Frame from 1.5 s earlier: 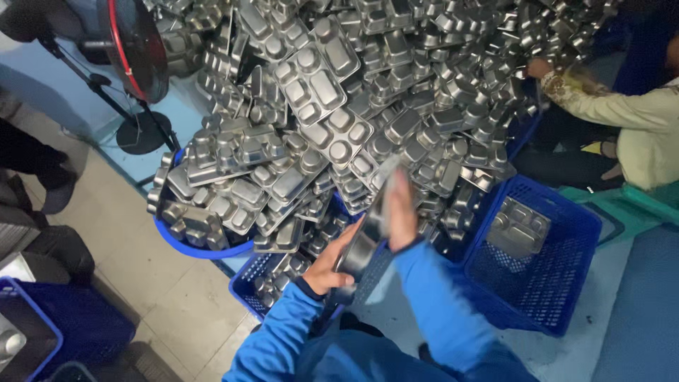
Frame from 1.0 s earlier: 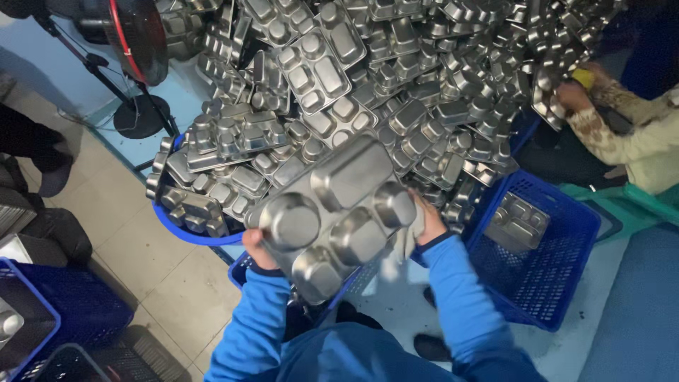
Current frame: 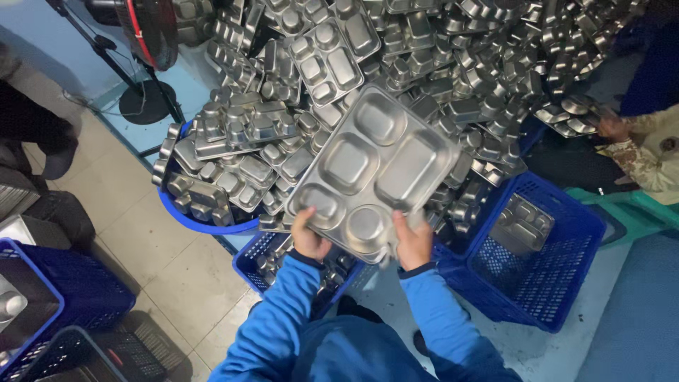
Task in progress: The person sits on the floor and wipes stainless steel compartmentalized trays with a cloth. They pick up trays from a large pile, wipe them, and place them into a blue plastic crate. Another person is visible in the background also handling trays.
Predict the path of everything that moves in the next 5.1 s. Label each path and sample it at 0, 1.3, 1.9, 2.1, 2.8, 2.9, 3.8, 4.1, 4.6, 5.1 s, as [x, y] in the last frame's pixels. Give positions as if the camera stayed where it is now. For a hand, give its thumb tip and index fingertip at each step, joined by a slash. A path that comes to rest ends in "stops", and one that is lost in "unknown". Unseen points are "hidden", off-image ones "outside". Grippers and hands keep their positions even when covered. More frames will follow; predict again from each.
stainless steel compartment tray: [373, 173] [364, 230] [363, 221] [344, 196] [311, 196] [295, 205] [85, 364] outside outside outside
grey wiping cloth: [403, 236] [355, 210] [342, 248] [351, 220] [303, 229] [286, 237] [219, 330] [154, 351] [144, 329] [199, 266]
left hand: [311, 208]/[321, 195] [318, 210]/[328, 199] [323, 220]/[335, 200] [278, 197]/[305, 184] [258, 221]/[276, 191] [265, 229]/[278, 198] [157, 380]/outside outside outside [181, 281]/[179, 277]
right hand: [393, 213]/[393, 208] [342, 227]/[359, 195] [343, 228]/[341, 212] [346, 242]/[350, 193] [305, 266]/[305, 235] [290, 280]/[285, 240] [205, 323]/[206, 318] [135, 345]/[133, 340] [147, 330]/[145, 329] [207, 242]/[194, 245]

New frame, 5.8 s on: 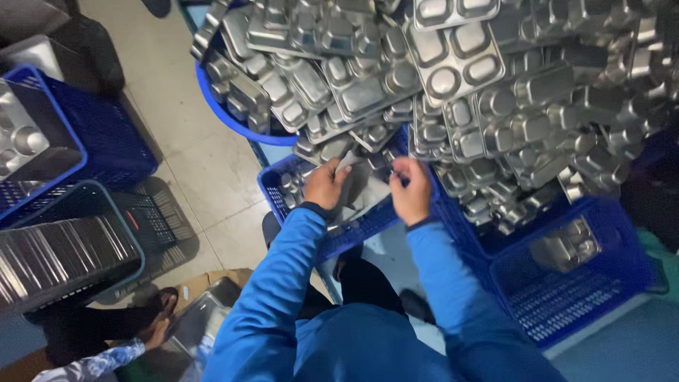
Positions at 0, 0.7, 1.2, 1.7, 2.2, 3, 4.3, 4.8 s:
grey wiping cloth: [361, 189] [401, 191] [388, 198] [404, 205] [425, 213] [378, 163] [428, 165] [437, 146]
stainless steel compartment tray: [306, 191] [369, 150] [369, 153] [402, 183] [384, 178] [390, 139] [370, 134] [377, 149]
left hand: [350, 169]/[341, 170] [383, 186]/[368, 165] [383, 174]/[372, 149] [379, 188]/[367, 171] [349, 170]/[361, 173] [358, 161]/[368, 169] [302, 138]/[325, 128] [307, 143]/[329, 132]
right hand: [393, 175]/[396, 162] [400, 203]/[396, 204] [389, 207]/[387, 204] [425, 202]/[419, 196] [431, 215]/[433, 209] [367, 177]/[387, 156] [442, 156]/[432, 149] [430, 168]/[434, 154]

